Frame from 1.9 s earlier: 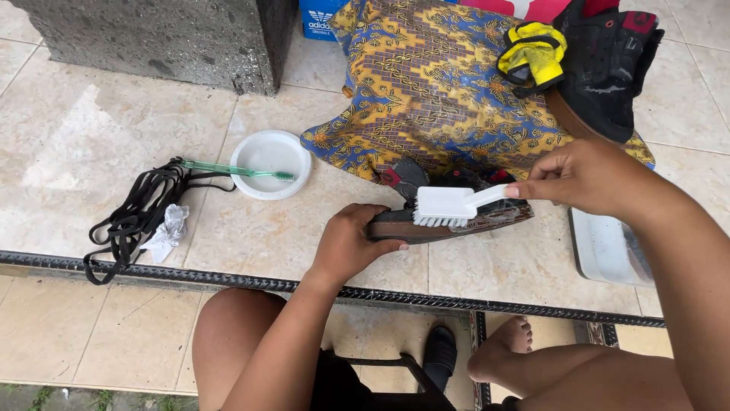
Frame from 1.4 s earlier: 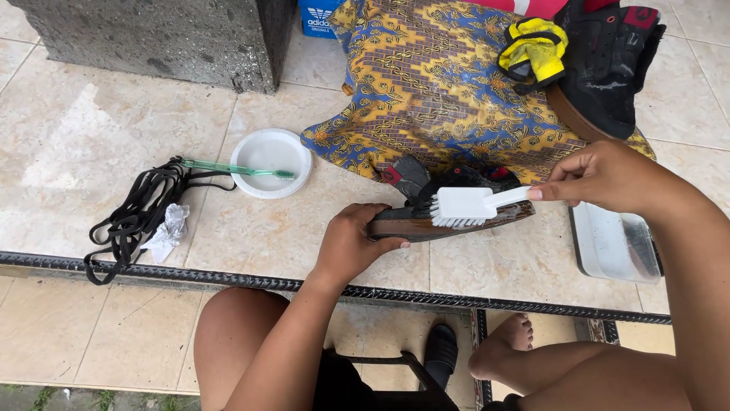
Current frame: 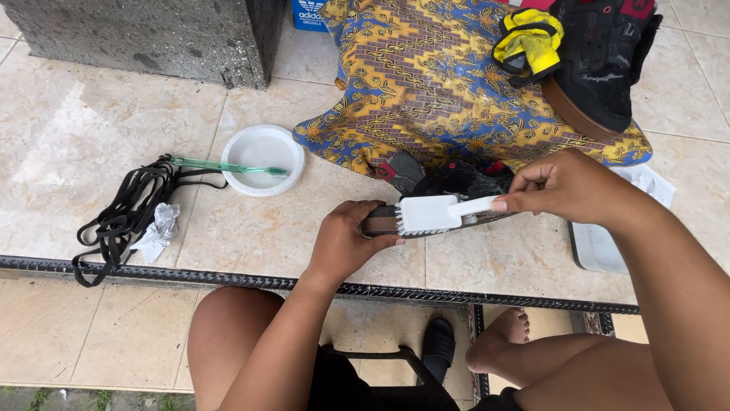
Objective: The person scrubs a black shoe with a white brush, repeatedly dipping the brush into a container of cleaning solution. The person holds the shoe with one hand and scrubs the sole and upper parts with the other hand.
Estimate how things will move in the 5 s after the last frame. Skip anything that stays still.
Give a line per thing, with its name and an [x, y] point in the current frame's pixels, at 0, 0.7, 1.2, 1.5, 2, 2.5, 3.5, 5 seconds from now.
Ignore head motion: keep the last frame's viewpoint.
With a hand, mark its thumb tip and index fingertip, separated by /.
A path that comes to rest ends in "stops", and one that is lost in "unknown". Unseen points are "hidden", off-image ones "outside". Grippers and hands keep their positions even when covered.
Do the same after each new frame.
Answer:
white scrub brush: [452, 211] [460, 190] [450, 192] [463, 202] [450, 203] [441, 205] [468, 203] [559, 196]
right hand: [496, 206]/[514, 213] [504, 187]/[518, 201] [496, 187]/[509, 202] [507, 196]/[524, 207] [491, 198]/[514, 205] [482, 202]/[511, 212] [518, 206]/[534, 219] [606, 206]/[609, 226]

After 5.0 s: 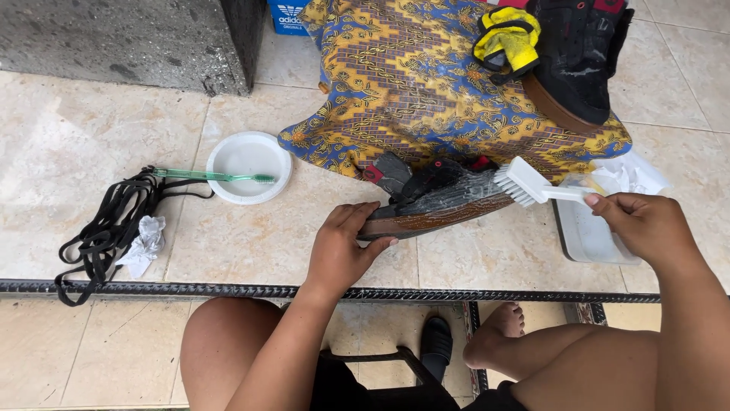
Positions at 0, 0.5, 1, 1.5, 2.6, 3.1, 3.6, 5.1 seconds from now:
white scrub brush: [545, 191] [434, 209] [436, 206] [446, 196] [475, 206] [474, 193] [532, 190] [503, 169]
right hand: [591, 198]/[595, 217] [483, 216]/[489, 226] [484, 206]/[498, 208] [488, 188]/[513, 204] [522, 202]/[539, 212] [523, 193]/[551, 218] [582, 192]/[598, 213] [551, 168]/[580, 190]

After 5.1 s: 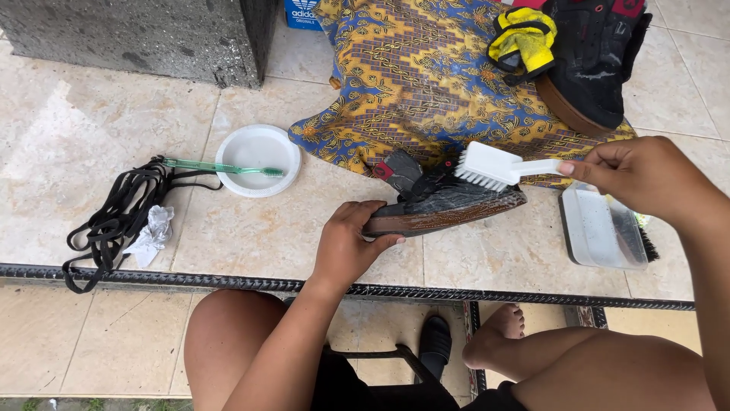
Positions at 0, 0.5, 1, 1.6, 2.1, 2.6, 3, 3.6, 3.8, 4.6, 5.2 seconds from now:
white scrub brush: [514, 169] [543, 188] [554, 197] [548, 193] [547, 196] [666, 220] [639, 234] [635, 233] [643, 232] [587, 206] [469, 192]
left hand: [403, 239]/[386, 203] [403, 237]/[385, 202] [400, 235]/[382, 200] [405, 233]/[397, 203] [406, 235]/[395, 205] [587, 268]/[583, 238] [637, 276]/[620, 217] [619, 267]/[590, 218] [618, 266]/[587, 218] [519, 239]/[506, 209] [400, 235]/[388, 205]
right hand: [563, 170]/[591, 192] [590, 191]/[630, 219] [599, 201]/[621, 237] [591, 200]/[610, 240] [591, 210]/[593, 233] [707, 243]/[695, 274] [671, 262]/[663, 257] [669, 260]/[660, 255] [674, 261]/[668, 257] [628, 235]/[624, 237] [515, 188]/[524, 201]

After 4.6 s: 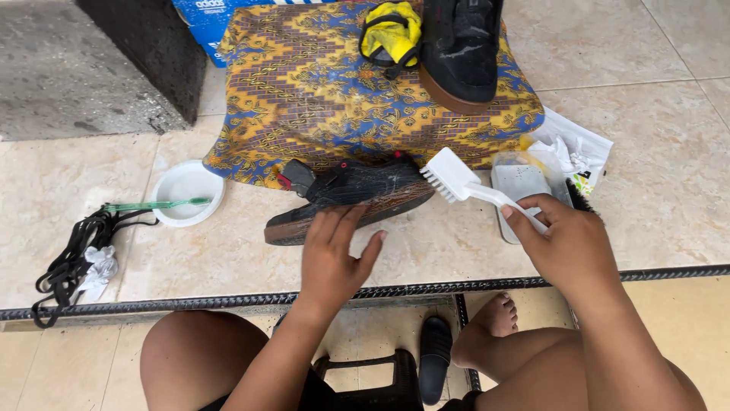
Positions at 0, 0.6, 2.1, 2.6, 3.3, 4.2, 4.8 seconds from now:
white scrub brush: [471, 188] [336, 194] [364, 262] [360, 263] [359, 261] [371, 241] [345, 233]
black sneaker with brown sole and red lining: [351, 198] [354, 198] [360, 220] [377, 220] [406, 228] [390, 214] [384, 198]
left hand: [383, 233]/[366, 206] [289, 244]/[282, 217] [263, 256]/[277, 218] [351, 215]/[358, 174] [374, 211]/[390, 208] [324, 248]/[312, 193] [338, 259]/[306, 214]
right hand: [509, 212]/[518, 214] [366, 184]/[387, 195] [396, 285]/[410, 272] [390, 288]/[403, 276] [386, 283]/[403, 276] [401, 265]/[418, 256] [377, 258]/[380, 255]

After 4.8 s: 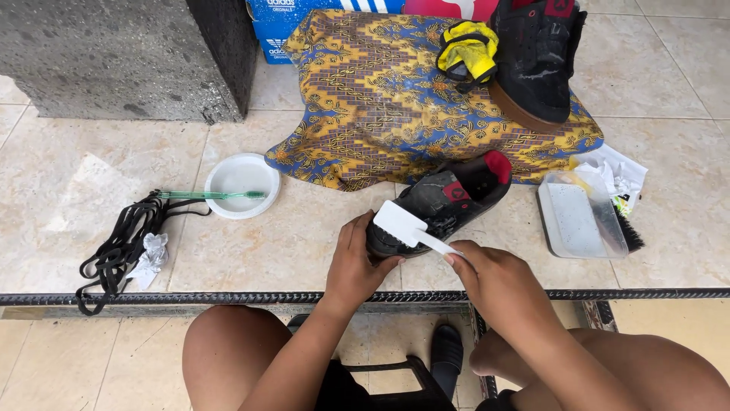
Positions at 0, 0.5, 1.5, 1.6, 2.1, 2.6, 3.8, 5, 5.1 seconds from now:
white scrub brush: [419, 234] [410, 227] [486, 225] [529, 216] [601, 223] [607, 226] [437, 219] [416, 246] [435, 247]
left hand: [402, 259]/[372, 213] [399, 257]/[368, 213] [405, 251]/[372, 208] [421, 260]/[387, 213] [575, 275]/[565, 235] [578, 259]/[569, 227] [397, 261]/[351, 201] [387, 259]/[354, 203] [388, 258]/[355, 203]
right hand: [453, 259]/[453, 257] [442, 260]/[439, 237] [539, 256]/[529, 229] [589, 242]/[582, 217] [633, 243]/[627, 246] [641, 246]/[632, 247] [480, 242]/[473, 226] [462, 274]/[450, 251] [486, 273]/[472, 249]

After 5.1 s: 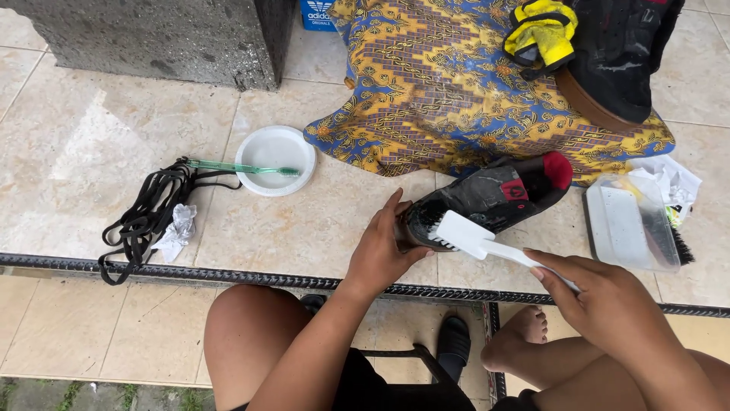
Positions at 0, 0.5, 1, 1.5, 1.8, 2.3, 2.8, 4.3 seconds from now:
white scrub brush: [486, 245] [488, 248] [489, 248] [479, 249] [494, 260] [502, 259] [512, 245] [520, 247]
left hand: [430, 252]/[400, 191] [427, 249]/[402, 192] [429, 248]/[404, 194] [427, 254]/[411, 203] stops
right hand: [543, 279]/[528, 251] [546, 278]/[531, 256] [541, 277]/[538, 265] [527, 278]/[526, 267] [544, 287]/[543, 276] [551, 287]/[551, 276] [557, 277]/[554, 269] [566, 284]/[560, 266]

